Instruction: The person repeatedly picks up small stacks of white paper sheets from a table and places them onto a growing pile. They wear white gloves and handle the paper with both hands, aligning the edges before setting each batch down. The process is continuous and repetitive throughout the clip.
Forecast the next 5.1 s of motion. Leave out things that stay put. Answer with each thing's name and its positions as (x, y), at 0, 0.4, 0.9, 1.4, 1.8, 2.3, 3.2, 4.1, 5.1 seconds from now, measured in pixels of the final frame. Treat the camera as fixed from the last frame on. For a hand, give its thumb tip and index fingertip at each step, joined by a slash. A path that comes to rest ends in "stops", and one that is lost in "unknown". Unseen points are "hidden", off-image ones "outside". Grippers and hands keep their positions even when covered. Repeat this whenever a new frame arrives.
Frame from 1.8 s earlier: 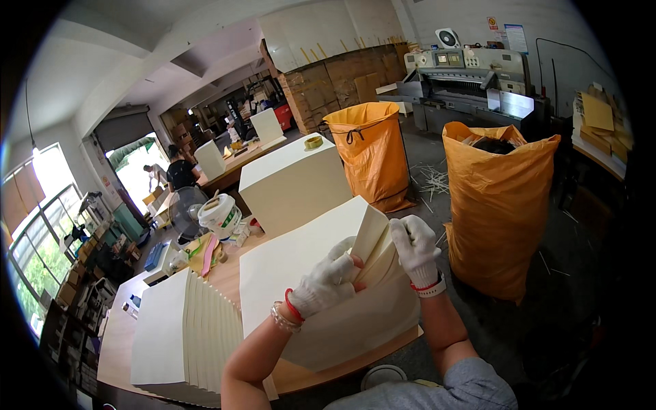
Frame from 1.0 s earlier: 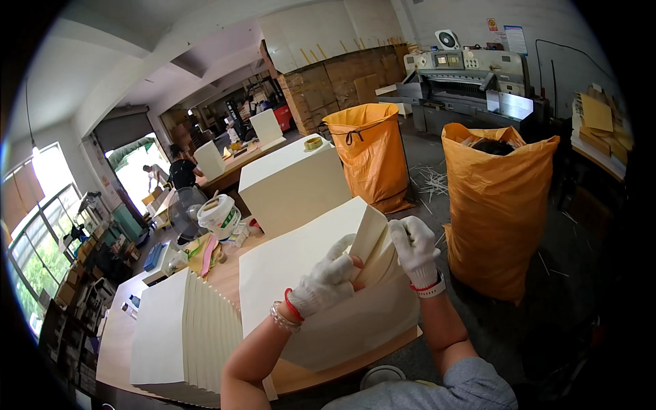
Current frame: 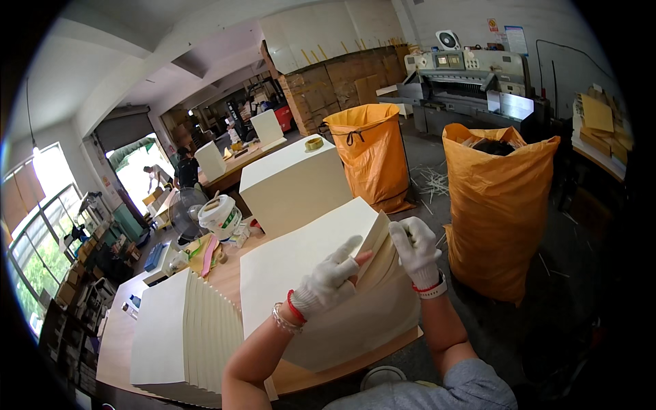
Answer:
batch of white paper sheets: (305, 257) (306, 256) (307, 255) (306, 256) (307, 256) (309, 262) (176, 249) (135, 231) (162, 327)
left hand: (349, 282)/(361, 271) (359, 286)/(361, 266) (358, 286)/(360, 269) (354, 284)/(355, 277) (355, 284)/(359, 273) (362, 279)/(370, 255) (149, 259)/(136, 252) (118, 251)/(94, 238) (142, 377)/(138, 367)
right hand: (393, 225)/(399, 236) (394, 224)/(400, 234) (394, 224)/(400, 235) (394, 225)/(400, 234) (397, 226)/(402, 233) (375, 276)/(369, 264) (267, 347)/(258, 331) (235, 343)/(229, 304) (187, 377)/(187, 350)

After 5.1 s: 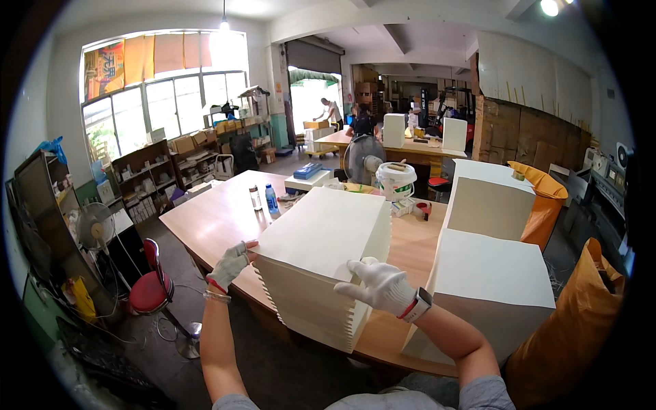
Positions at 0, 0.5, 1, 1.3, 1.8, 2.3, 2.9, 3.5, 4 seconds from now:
left hand: (254, 254)/(256, 243) (252, 257)/(256, 245) (248, 256)/(249, 242) (264, 241)/(256, 222) (505, 300)/(515, 292) (510, 300)/(513, 296) (508, 301)/(514, 292) (511, 295)/(532, 259) (515, 303)/(520, 289)
right hand: (340, 287)/(355, 264) (339, 289)/(354, 280) (336, 288)/(349, 275) (451, 306)/(458, 290) (548, 296)/(550, 307) (545, 272)/(548, 280) (552, 280)/(559, 268) (553, 279)/(557, 275) (553, 285)/(561, 274)

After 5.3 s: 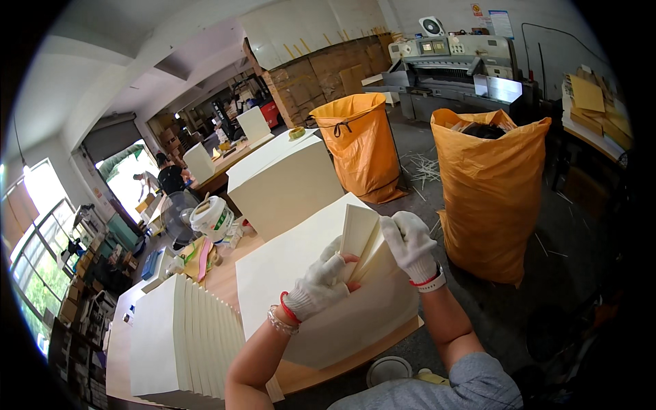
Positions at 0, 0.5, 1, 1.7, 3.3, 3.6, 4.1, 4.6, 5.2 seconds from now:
right hand: (387, 231)/(383, 219) (386, 231)/(382, 218) (386, 232)/(382, 219) (386, 231)/(383, 218) (385, 228)/(382, 220) (387, 230)/(383, 222) (387, 224)/(387, 227) stops

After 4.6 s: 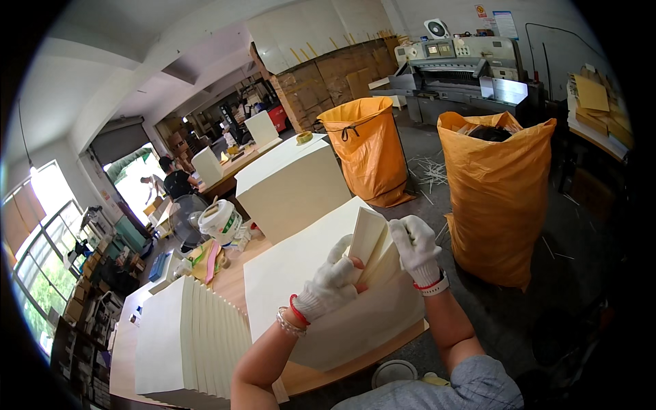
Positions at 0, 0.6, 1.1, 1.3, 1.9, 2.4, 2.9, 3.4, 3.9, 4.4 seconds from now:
batch of white paper sheets: (306, 257) (306, 258) (307, 257) (307, 257) (307, 258) (307, 258) (314, 255) (284, 230) (178, 271) (183, 256)
left hand: (364, 290)/(362, 268) (364, 290)/(363, 268) (352, 286)/(357, 275) (360, 287)/(359, 272) (362, 288)/(360, 269) (357, 288)/(351, 282) (359, 286)/(363, 262) (292, 250)/(284, 224) (153, 280)/(140, 275) (152, 260)/(138, 253)
right hand: (393, 225)/(397, 232) (393, 225)/(397, 233) (392, 224)/(398, 235) (393, 224)/(399, 235) (393, 224)/(397, 234) (394, 223)/(397, 231) (382, 265)/(378, 256) (377, 270)/(376, 262) (274, 353)/(265, 338) (276, 355)/(269, 339)

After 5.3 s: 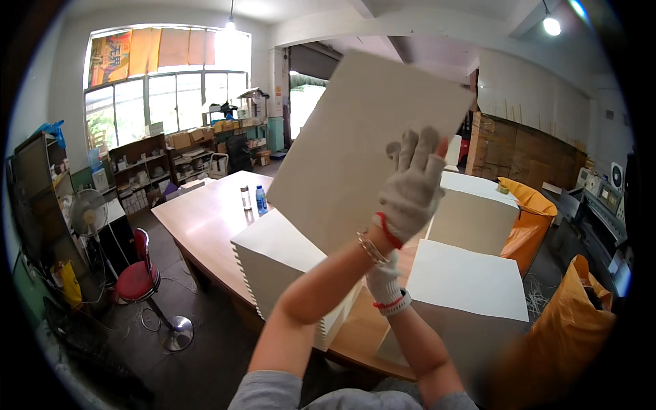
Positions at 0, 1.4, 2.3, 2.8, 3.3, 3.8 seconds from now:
batch of white paper sheets: (359, 149) (310, 226) (318, 221) stops
left hand: (430, 188)/(441, 142) (244, 245)/(241, 235) (469, 333)/(473, 324) (486, 311)/(488, 307) (484, 317)/(487, 305) (488, 318)/(497, 306)
right hand: (371, 247)/(371, 227) (321, 286)/(334, 263) (523, 322)/(525, 330) (522, 286)/(525, 297) (527, 297)/(534, 286) (529, 301)/(535, 288)

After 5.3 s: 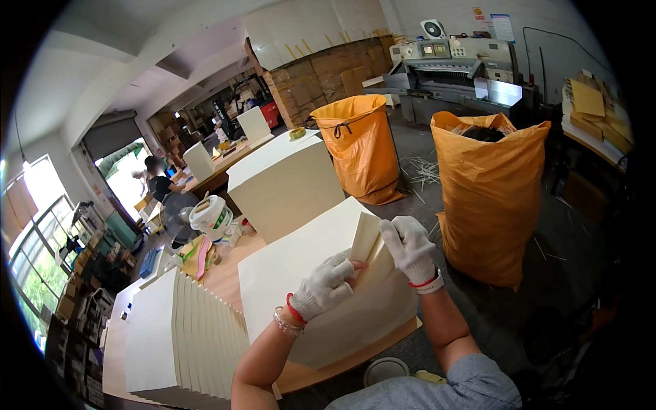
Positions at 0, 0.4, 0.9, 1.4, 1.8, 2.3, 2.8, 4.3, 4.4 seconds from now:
right hand: (388, 234)/(383, 221) (388, 235)/(383, 223) (389, 235)/(384, 222) (388, 231)/(383, 222) (387, 232)/(381, 221) (386, 228)/(384, 226) (388, 227)/(387, 230) (387, 224)/(396, 239) (388, 224)/(396, 239)

